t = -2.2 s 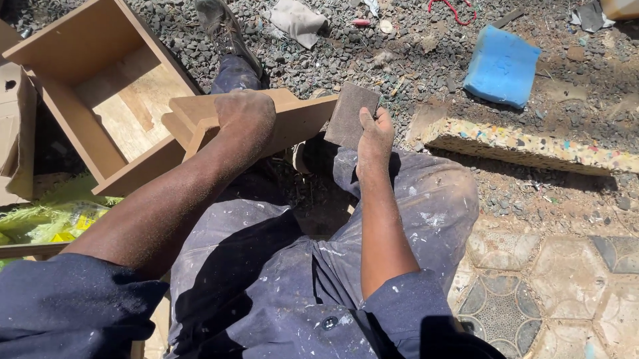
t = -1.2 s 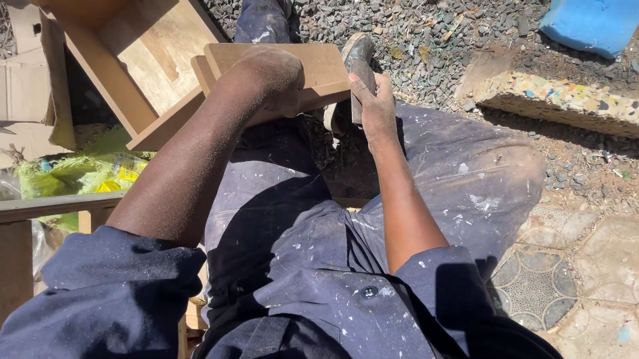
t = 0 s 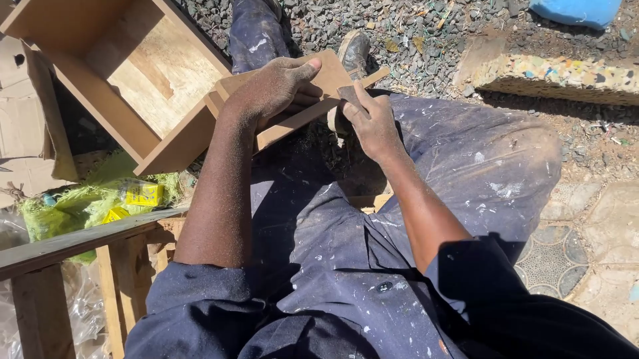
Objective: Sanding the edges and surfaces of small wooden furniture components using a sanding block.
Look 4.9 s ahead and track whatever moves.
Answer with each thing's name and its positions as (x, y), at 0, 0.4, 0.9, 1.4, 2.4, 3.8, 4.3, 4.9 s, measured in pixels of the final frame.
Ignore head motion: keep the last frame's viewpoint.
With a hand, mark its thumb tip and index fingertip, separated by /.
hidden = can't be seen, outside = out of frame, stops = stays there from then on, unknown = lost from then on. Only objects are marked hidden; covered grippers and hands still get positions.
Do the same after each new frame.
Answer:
sanding block: (351, 99) (360, 86) (355, 88) (339, 101) (354, 92) (364, 113) (361, 114) (350, 127)
left hand: (315, 61)/(319, 80) (296, 36)/(308, 50) (306, 43)/(309, 53) (295, 39)/(302, 50) (314, 91)/(310, 63) (325, 101)/(315, 78) (314, 116)/(318, 99) (324, 96)/(322, 94)
right hand: (348, 109)/(357, 86) (354, 94)/(365, 79) (367, 93)/(345, 87) (345, 112)/(321, 99) (359, 118)/(362, 79) (356, 90)/(376, 94) (350, 91)/(370, 97) (336, 102)/(357, 109)

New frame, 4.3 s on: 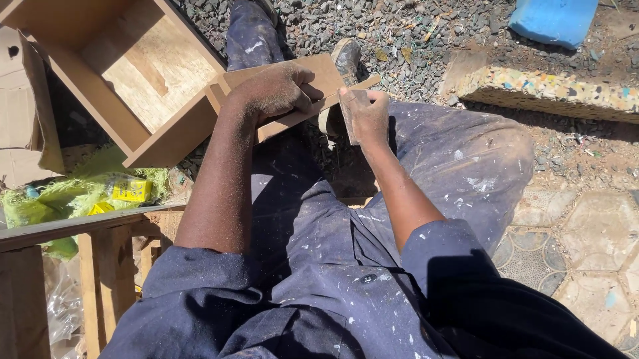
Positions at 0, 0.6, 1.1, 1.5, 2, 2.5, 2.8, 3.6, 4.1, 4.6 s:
small wooden shelf piece: (288, 98) (289, 102) (287, 99) (289, 97) (291, 102) (292, 99) (287, 99) (286, 102) (288, 109) (283, 113)
sanding block: (353, 114) (343, 126) (342, 120) (329, 131) (352, 105) (338, 98) (340, 92) (342, 99) (309, 136) (324, 120)
left hand: (308, 112)/(312, 96) (318, 93)/(317, 92) (319, 89)/(321, 85) (318, 79)/(308, 67) (319, 70)/(318, 78) (315, 55)/(317, 72) (315, 57)/(316, 77) (306, 43)/(312, 86) (309, 49)/(304, 68) (302, 49)/(303, 68)
right hand: (344, 90)/(363, 98) (330, 101)/(350, 110) (328, 95)/(355, 102) (318, 107)/(338, 108) (356, 94)/(363, 102) (334, 103)/(352, 84) (351, 118)/(349, 81) (354, 120)/(349, 89) (331, 153)/(307, 113) (340, 131)/(321, 101)

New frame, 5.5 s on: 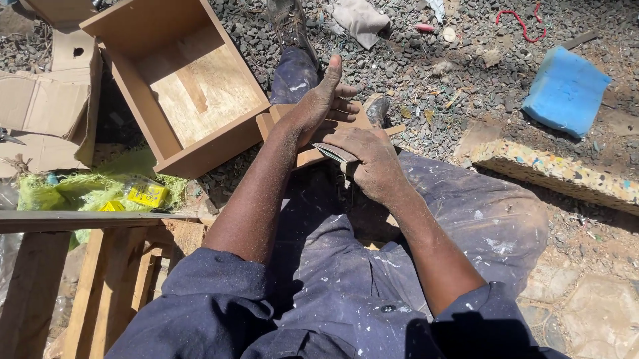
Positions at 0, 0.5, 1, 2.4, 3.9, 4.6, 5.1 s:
sanding block: (335, 154) (355, 136) (330, 154) (344, 137) (353, 151) (347, 151) (352, 148)
left hand: (332, 63)/(357, 92) (320, 62)/(350, 89) (312, 59)/(348, 83) (311, 51)/(342, 71) (361, 87)/(351, 109) (367, 89)/(354, 120) (363, 78)/(352, 105)
right hand: (338, 161)/(325, 141) (367, 146)/(353, 126) (346, 174)/(327, 136) (327, 157)/(358, 119) (361, 170)/(357, 136) (358, 171)/(351, 146) (359, 161)/(359, 141)

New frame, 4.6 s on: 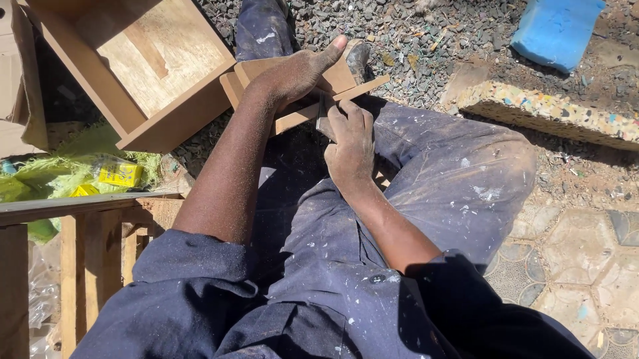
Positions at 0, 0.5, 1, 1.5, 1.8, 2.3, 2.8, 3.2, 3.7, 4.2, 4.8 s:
small wooden shelf piece: (298, 92) (305, 90) (305, 95) (298, 95) (299, 94) (299, 96) (296, 96) (294, 98) (288, 101) (296, 106) (292, 108)
sanding block: (326, 117) (332, 112) (334, 108) (320, 116) (314, 124) (348, 94) (371, 90) (354, 99) (356, 101) (348, 115) (356, 106)
left hand: (340, 41)/(331, 81) (334, 27)/(328, 64) (299, 9)/(314, 40) (293, 18)/(326, 39) (290, 12)/(327, 37) (279, 10)/(318, 32) (298, 17)/(320, 43) (327, 111)/(323, 85) (322, 106)/(322, 107) (331, 113)/(332, 115) (330, 107)/(334, 111)
right hand: (341, 138)/(331, 111) (340, 127)/(339, 104) (331, 125)/(324, 97) (320, 124)/(309, 108) (312, 126)/(298, 105) (359, 112)/(349, 74) (375, 118)/(375, 76) (345, 94)/(367, 78) (346, 93)/(361, 94) (349, 87)/(364, 106) (346, 93)/(365, 98)

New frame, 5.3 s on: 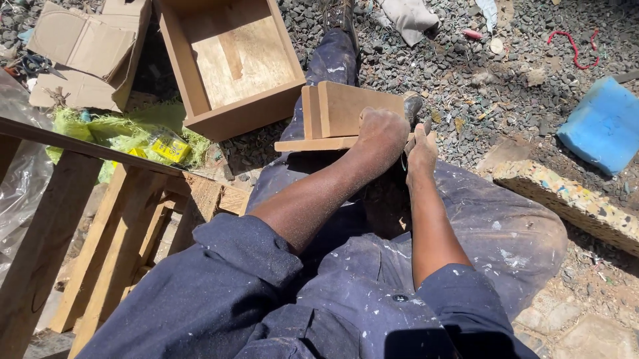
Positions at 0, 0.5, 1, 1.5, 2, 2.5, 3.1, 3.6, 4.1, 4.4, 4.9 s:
small wooden shelf piece: (349, 120) (350, 115) (344, 112) (345, 114) (347, 116) (348, 116) (345, 114) (339, 101) (347, 106) (351, 110) (352, 109)
sanding block: (415, 140) (418, 136) (417, 127) (409, 146) (410, 147) (410, 146) (407, 141) (414, 111) (408, 117) (405, 123) (404, 132)
left hand: (391, 130)/(393, 135) (395, 128)/(396, 131) (416, 118)/(400, 125) (432, 113)/(401, 121) (432, 114)/(400, 123) (435, 117)/(400, 125) (435, 116)/(400, 125) (419, 79)/(384, 89) (422, 81)/(385, 93) (425, 86)/(385, 98) (424, 89)/(387, 100)
right hand: (421, 123)/(419, 127) (408, 129)/(412, 137) (402, 121)/(412, 129) (398, 124)/(409, 126) (421, 162)/(429, 158) (412, 172)/(419, 167) (372, 93)/(382, 94) (423, 121)/(412, 98) (398, 126)/(393, 112) (394, 137)/(409, 117) (402, 141)/(410, 111)

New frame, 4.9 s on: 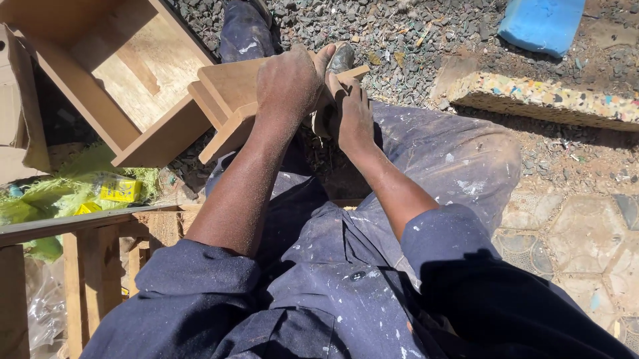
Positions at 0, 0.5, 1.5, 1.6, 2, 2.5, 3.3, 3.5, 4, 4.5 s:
small wooden shelf piece: (268, 100) (263, 95) (266, 106) (266, 106) (267, 106) (263, 108) (259, 110) stops
sanding block: (334, 100) (345, 73) (337, 88) (340, 92) (333, 90) (328, 92) (327, 90) (331, 87) (325, 86) (341, 89)
left hand: (329, 50)/(299, 75) (324, 48)/(303, 81) (308, 82)/(293, 84) (306, 82)/(300, 88) (304, 82)/(299, 92) (305, 82)/(301, 88) (301, 86)/(299, 93) (305, 84)/(300, 91) (302, 82)/(301, 90) (301, 86)/(297, 93)
right hand: (336, 109)/(331, 76) (350, 84)/(342, 69) (337, 105)/(348, 70) (331, 107)/(353, 74) (319, 112)/(342, 68) (307, 116)/(322, 67) (311, 115)/(328, 68) (322, 109)/(338, 67) (310, 109)/(322, 64) (336, 108)/(351, 75)

